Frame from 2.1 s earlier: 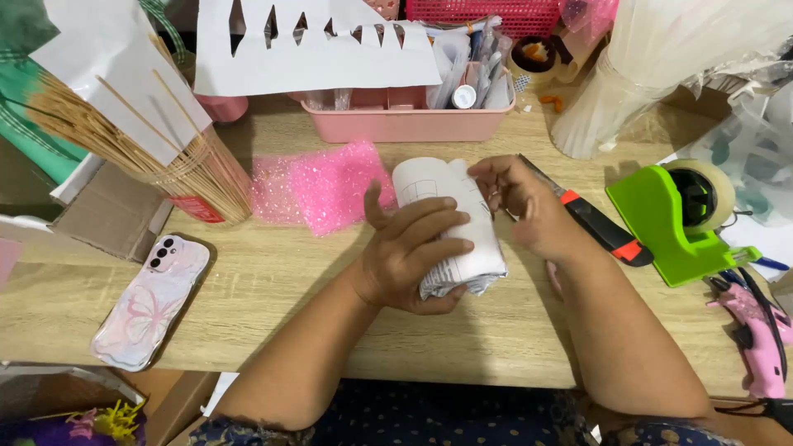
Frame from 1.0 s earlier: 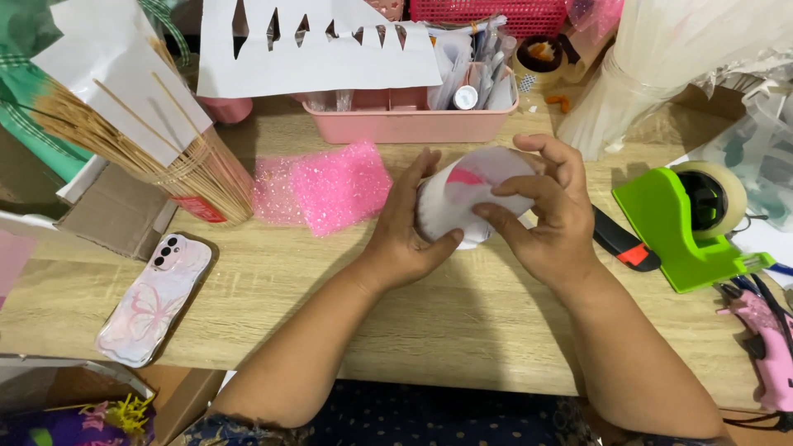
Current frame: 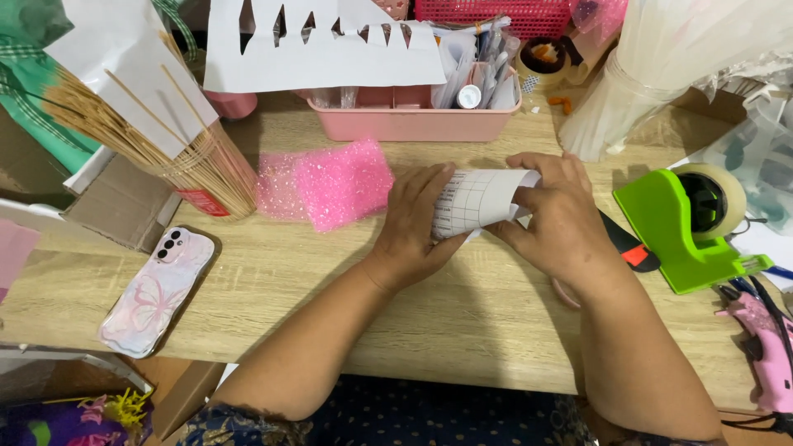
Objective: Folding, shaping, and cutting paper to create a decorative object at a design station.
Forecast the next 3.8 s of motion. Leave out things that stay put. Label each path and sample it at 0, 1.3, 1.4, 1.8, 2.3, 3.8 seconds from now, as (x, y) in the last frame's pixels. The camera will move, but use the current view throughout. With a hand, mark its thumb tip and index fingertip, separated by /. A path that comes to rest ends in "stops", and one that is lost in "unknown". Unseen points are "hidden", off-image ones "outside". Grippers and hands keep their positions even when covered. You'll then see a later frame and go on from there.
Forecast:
round bundle wrapped in white printed paper: (477, 202) (480, 205) (483, 203) (451, 175) (452, 191) (453, 189)
left hand: (468, 231)/(451, 170) (477, 250)/(454, 170) (477, 249)/(456, 174) (447, 203)/(422, 163) (433, 202)/(421, 169) (448, 210)/(410, 169)
right hand: (493, 226)/(509, 207) (492, 235)/(487, 239) (498, 226)/(489, 226) (463, 232)/(517, 122) (450, 210)/(466, 177) (455, 226)/(500, 175)

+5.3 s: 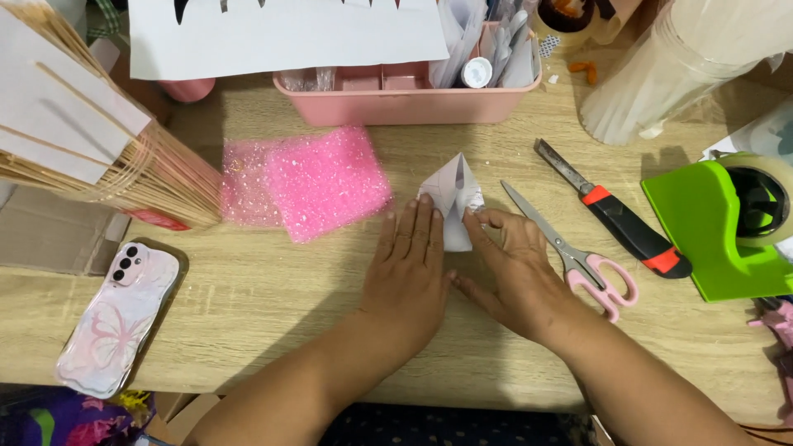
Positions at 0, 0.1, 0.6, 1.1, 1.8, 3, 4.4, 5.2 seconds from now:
round bundle wrapped in white printed paper: (451, 204) (452, 205) (450, 207) (449, 204) (450, 203) (467, 230) (476, 247) (481, 253)
left hand: (452, 270)/(436, 215) (453, 269)/(436, 215) (440, 245)/(423, 220) (445, 241)/(438, 217) (452, 219)/(432, 206) (457, 227)/(453, 195) (482, 237)/(476, 213) (464, 227)/(478, 217)
right hand: (459, 281)/(467, 212) (462, 280)/(464, 213) (466, 268)/(470, 225) (468, 281)/(462, 226) (475, 267)/(461, 231) (473, 222)/(478, 197) (474, 226)/(476, 213) (480, 226)/(481, 219)

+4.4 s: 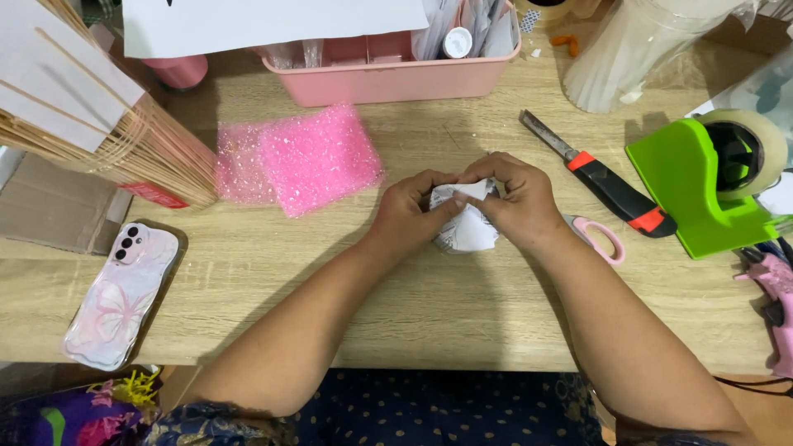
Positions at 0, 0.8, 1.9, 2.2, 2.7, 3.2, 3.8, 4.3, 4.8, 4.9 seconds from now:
round bundle wrapped in white printed paper: (465, 214) (469, 220) (470, 219) (477, 221) (470, 187) (462, 187) (461, 188) (462, 187) (460, 194) (456, 200)
left hand: (469, 203)/(463, 182) (452, 195)/(464, 183) (455, 224)/(466, 179) (490, 261)/(473, 173) (487, 244)/(436, 154) (451, 201)/(440, 191) (450, 194)/(435, 196) (453, 190)/(437, 191) (450, 188)/(435, 186) (448, 184)/(440, 155)
right hand: (461, 194)/(462, 181) (468, 195)/(468, 187) (487, 224)/(465, 221) (480, 207)/(473, 202) (471, 210)/(489, 180) (472, 215)/(473, 192) (472, 204)/(482, 195) (466, 194)/(478, 189) (471, 182)/(478, 180) (465, 187)/(475, 185)

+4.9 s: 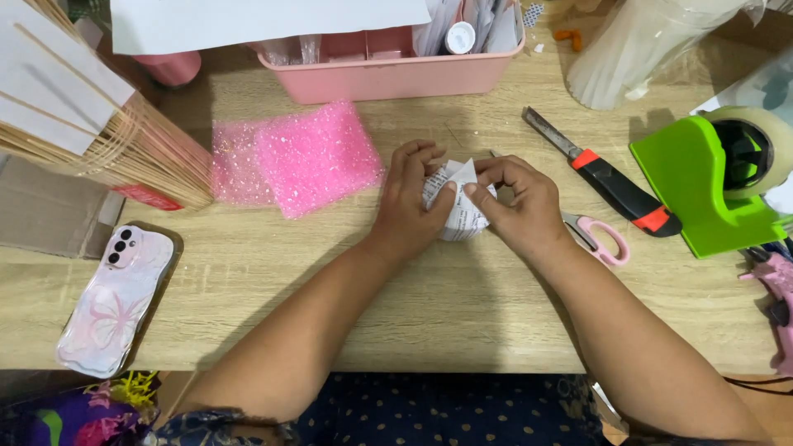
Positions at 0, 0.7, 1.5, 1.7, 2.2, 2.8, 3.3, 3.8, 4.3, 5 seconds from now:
round bundle wrapped in white printed paper: (458, 201) (464, 211) (458, 191) (459, 188) (459, 182) (465, 195) (463, 196) (466, 200) (465, 199) (425, 176)
strip of clear tape: hidden hidden hidden hidden hidden hidden outside (767, 235) (616, 236) (452, 178)
left hand: (450, 185)/(442, 154) (451, 193)/(455, 173) (467, 220)/(445, 151) (465, 217)/(448, 149) (456, 211)/(444, 153) (463, 225)/(448, 160) (460, 225)/(449, 161) (464, 226)/(450, 164) (469, 226)/(448, 153) (441, 192)/(412, 128)
right hand: (467, 187)/(477, 185) (470, 181)/(474, 181) (477, 196)/(485, 194) (476, 197)/(486, 196) (556, 176)/(604, 143) outside outside (763, 231)/(741, 244) (639, 238)/(635, 228) (468, 191)/(467, 143)

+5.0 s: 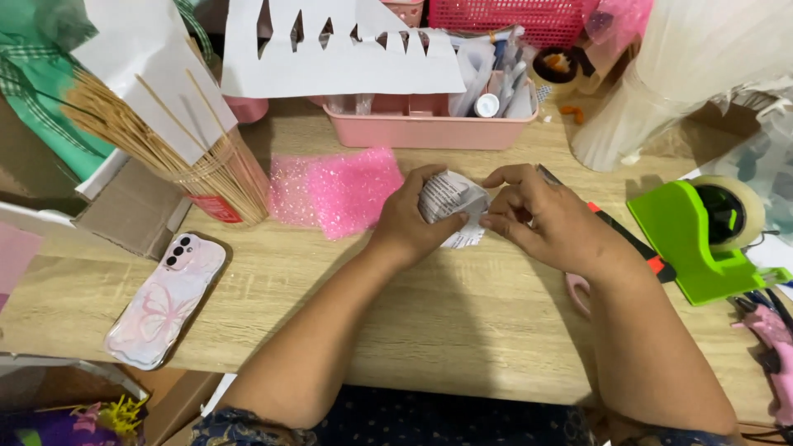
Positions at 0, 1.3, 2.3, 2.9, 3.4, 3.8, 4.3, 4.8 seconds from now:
round bundle wrapped in white printed paper: (454, 208) (465, 221) (468, 225) (467, 228) (466, 220) (462, 211) (477, 199) (470, 191)
left hand: (466, 223)/(443, 169) (472, 240)/(460, 187) (474, 240)/(462, 187) (470, 250)/(464, 192) (467, 248)/(461, 185) (464, 238)/(430, 154) (463, 237)/(448, 174) (467, 228)/(447, 169)
right hand: (490, 222)/(492, 183) (494, 212)/(499, 187) (499, 208)/(504, 207) (496, 218)/(501, 215) (493, 230)/(482, 180) (474, 252)/(480, 167) (483, 231)/(490, 169) (479, 213)/(488, 160)

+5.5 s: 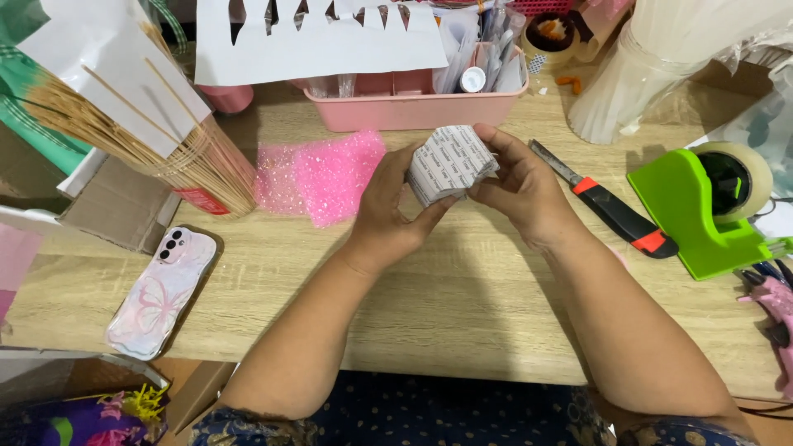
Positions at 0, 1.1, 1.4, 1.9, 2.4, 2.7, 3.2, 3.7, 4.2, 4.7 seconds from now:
round bundle wrapped in white printed paper: (451, 165) (452, 177) (459, 165) (461, 166) (458, 167) (468, 169) (442, 182) (454, 191) (450, 197) (453, 188)
left hand: (454, 199)/(422, 141) (439, 182)/(420, 140) (439, 179)/(431, 150) (437, 183)/(432, 152) (446, 196)/(432, 156) (448, 212)/(440, 153) (458, 239)/(419, 130) (464, 244)/(430, 146) (468, 231)/(418, 178) (456, 218)/(425, 142)
right hand: (469, 195)/(478, 131) (464, 181)/(472, 136) (480, 168)/(476, 123) (481, 161)/(479, 128) (492, 154)/(476, 132) (473, 198)/(495, 139) (463, 287)/(464, 173) (451, 239)/(465, 144) (539, 187)/(503, 106) (469, 215)/(498, 112)

